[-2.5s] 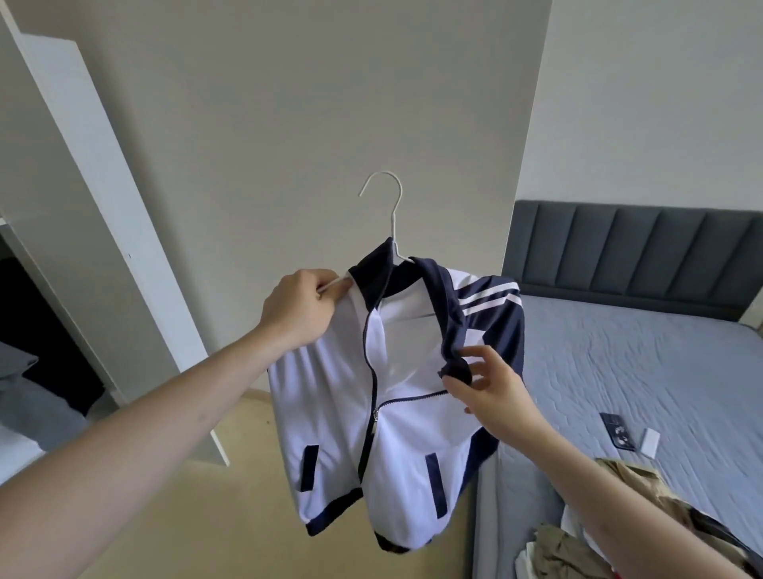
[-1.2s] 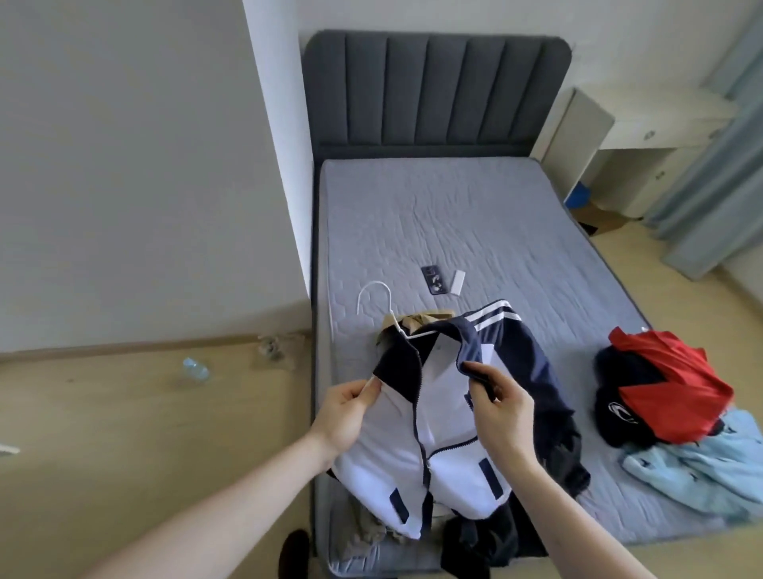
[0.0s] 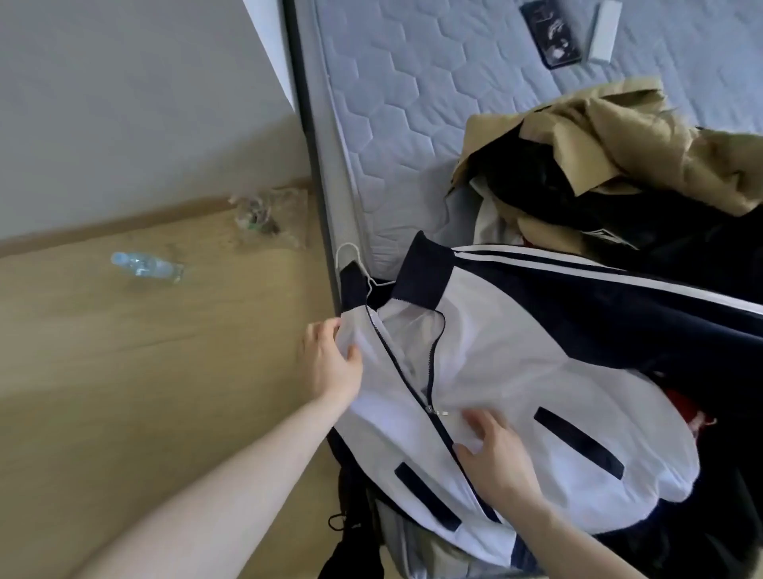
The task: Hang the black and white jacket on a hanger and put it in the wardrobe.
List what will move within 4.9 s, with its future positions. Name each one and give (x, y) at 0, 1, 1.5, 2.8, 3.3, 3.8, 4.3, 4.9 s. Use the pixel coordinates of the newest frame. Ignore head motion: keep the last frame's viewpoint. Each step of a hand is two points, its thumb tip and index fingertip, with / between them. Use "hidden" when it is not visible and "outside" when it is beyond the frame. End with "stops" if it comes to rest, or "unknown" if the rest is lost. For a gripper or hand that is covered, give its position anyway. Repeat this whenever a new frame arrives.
left hand: (352, 347)/(344, 326) (432, 401)/(427, 405) (370, 308)/(368, 314) unknown
right hand: (461, 446)/(464, 415) (444, 450)/(464, 452) (477, 488)/(487, 500) unknown

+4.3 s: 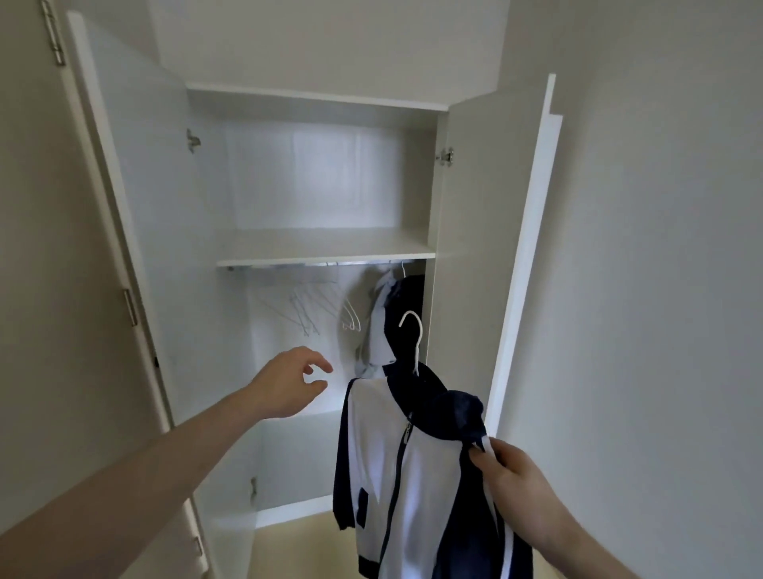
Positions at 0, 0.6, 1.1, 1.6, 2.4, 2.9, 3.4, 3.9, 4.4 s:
black and white jacket: (420, 478) (395, 380) (369, 357) (370, 362) (372, 348) (347, 344) (338, 330) (364, 339) (360, 342)
white wire hanger: (417, 364) (394, 297) (368, 291) (372, 294) (364, 288) (350, 274) hidden hidden hidden
white wire hanger: hidden hidden hidden hidden (339, 304) (318, 299) (317, 318) (324, 303) (334, 300)
left hand: (325, 383)/(331, 374) (332, 340)/(333, 332) (328, 322)/(331, 312) (338, 317)/(345, 307) (341, 308)/(340, 311) (313, 310)/(314, 308) (318, 311)/(318, 304) (323, 313)/(325, 307) (335, 304)/(337, 298)
right hand: (471, 445)/(471, 472) (409, 347)/(402, 347) (378, 331)/(371, 330) (378, 323)/(381, 330) (377, 317)/(377, 323) (357, 306)/(353, 310) (355, 286)/(352, 290) (367, 292)/(368, 295) (365, 304)/(365, 306)

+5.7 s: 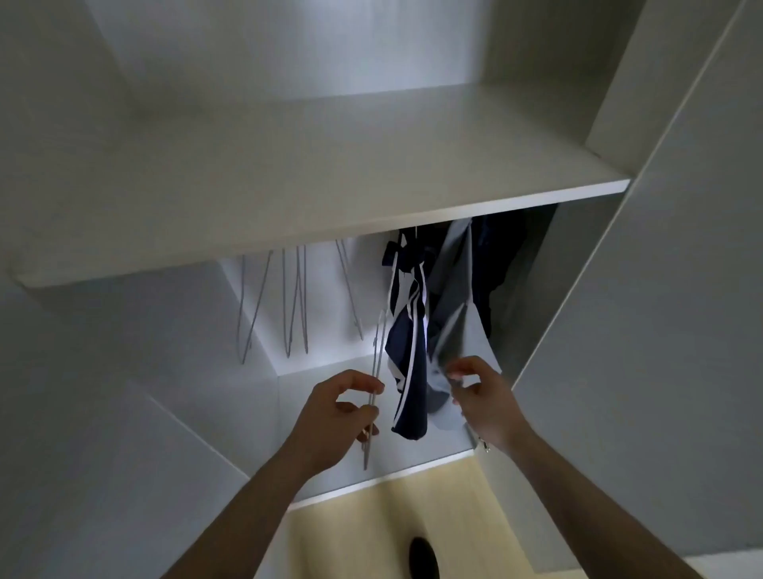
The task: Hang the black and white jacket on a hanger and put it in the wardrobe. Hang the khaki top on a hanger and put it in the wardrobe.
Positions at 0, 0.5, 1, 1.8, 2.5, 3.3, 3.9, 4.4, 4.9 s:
white wire hanger: (376, 382) (411, 523) outside hidden hidden hidden hidden hidden hidden
left hand: (371, 408)/(382, 390) (367, 481)/(385, 501) outside unknown
right hand: (460, 387)/(449, 374) outside outside unknown

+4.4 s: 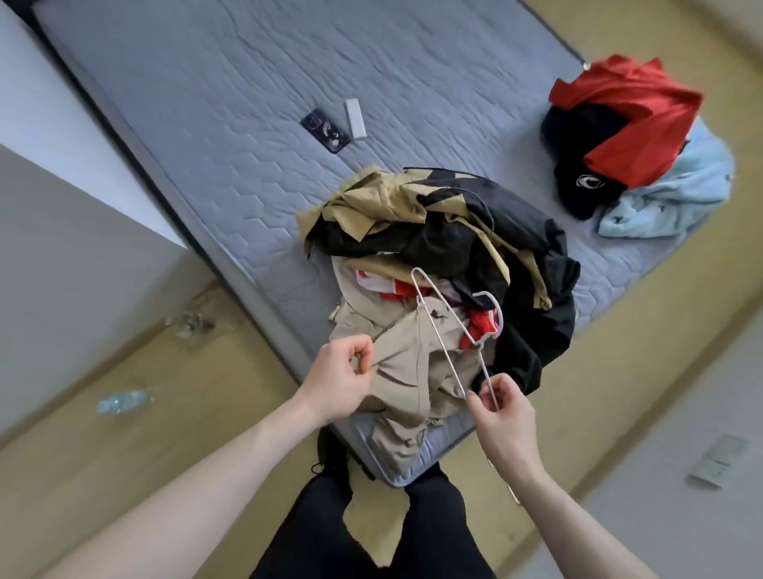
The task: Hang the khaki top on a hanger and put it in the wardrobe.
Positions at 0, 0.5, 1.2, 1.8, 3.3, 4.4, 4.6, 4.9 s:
white wire hanger: (467, 364) (440, 387) outside hidden hidden outside outside outside
khaki zip top: (399, 370) (362, 506) outside outside outside hidden hidden hidden
left hand: (367, 370)/(357, 371) outside outside outside outside unknown
right hand: (470, 396)/(488, 407) (438, 483)/(464, 432) outside unknown

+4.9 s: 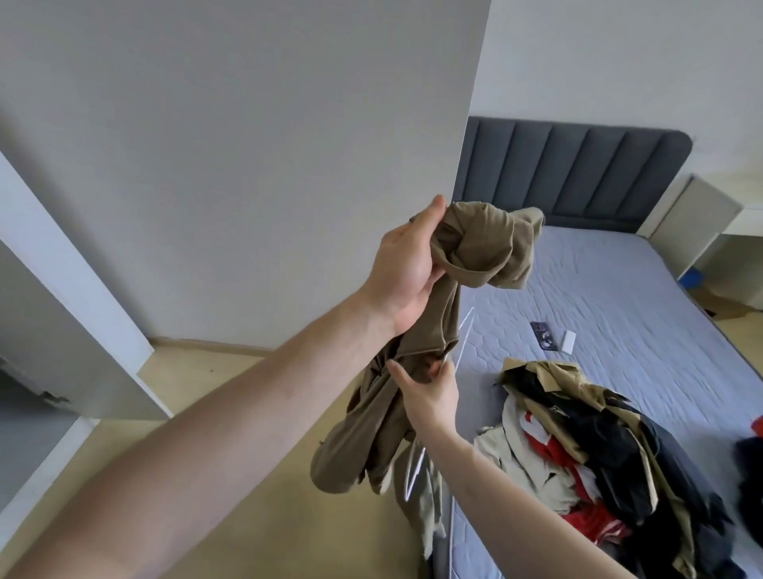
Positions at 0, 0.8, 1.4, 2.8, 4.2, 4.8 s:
white wire hanger: (441, 400) (480, 320) (467, 288) (460, 370) (445, 336) (468, 257)
khaki zip top: (411, 358) (380, 383) (416, 435) (331, 409) (386, 383) (358, 332)
left hand: (438, 206)/(464, 225) (304, 201)/(291, 229) (337, 312)/(314, 330) (330, 293)/(332, 303) (389, 303)/(403, 293) (400, 184)/(403, 194)
right hand: (389, 361)/(421, 365) (467, 341)/(495, 353) (476, 328)/(496, 332) (480, 352)/(493, 394) (456, 333)/(473, 373) (558, 280)/(532, 287)

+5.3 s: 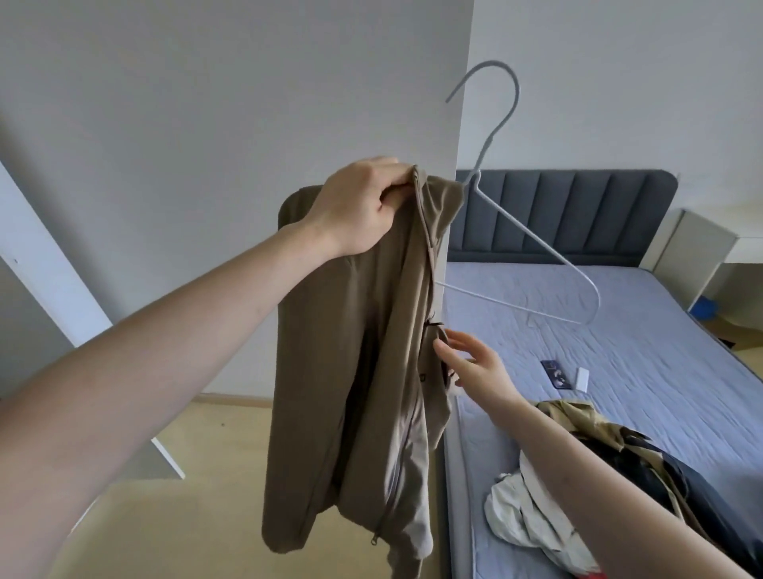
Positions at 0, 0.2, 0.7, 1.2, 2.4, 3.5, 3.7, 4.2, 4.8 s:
white wire hanger: (477, 239) (498, 218) (513, 243) (465, 251) outside outside outside outside outside
khaki zip top: (358, 364) (395, 353) (474, 353) (487, 368) outside outside outside outside outside
left hand: (405, 188)/(410, 197) (422, 173)/(430, 182) (446, 215)/(428, 227) (418, 248)/(428, 261) outside outside outside outside outside
right hand: (437, 340)/(434, 335) (469, 329)/(468, 347) (614, 326)/(597, 327) (557, 242)/(528, 224) (25, 437)/outside outside outside outside outside

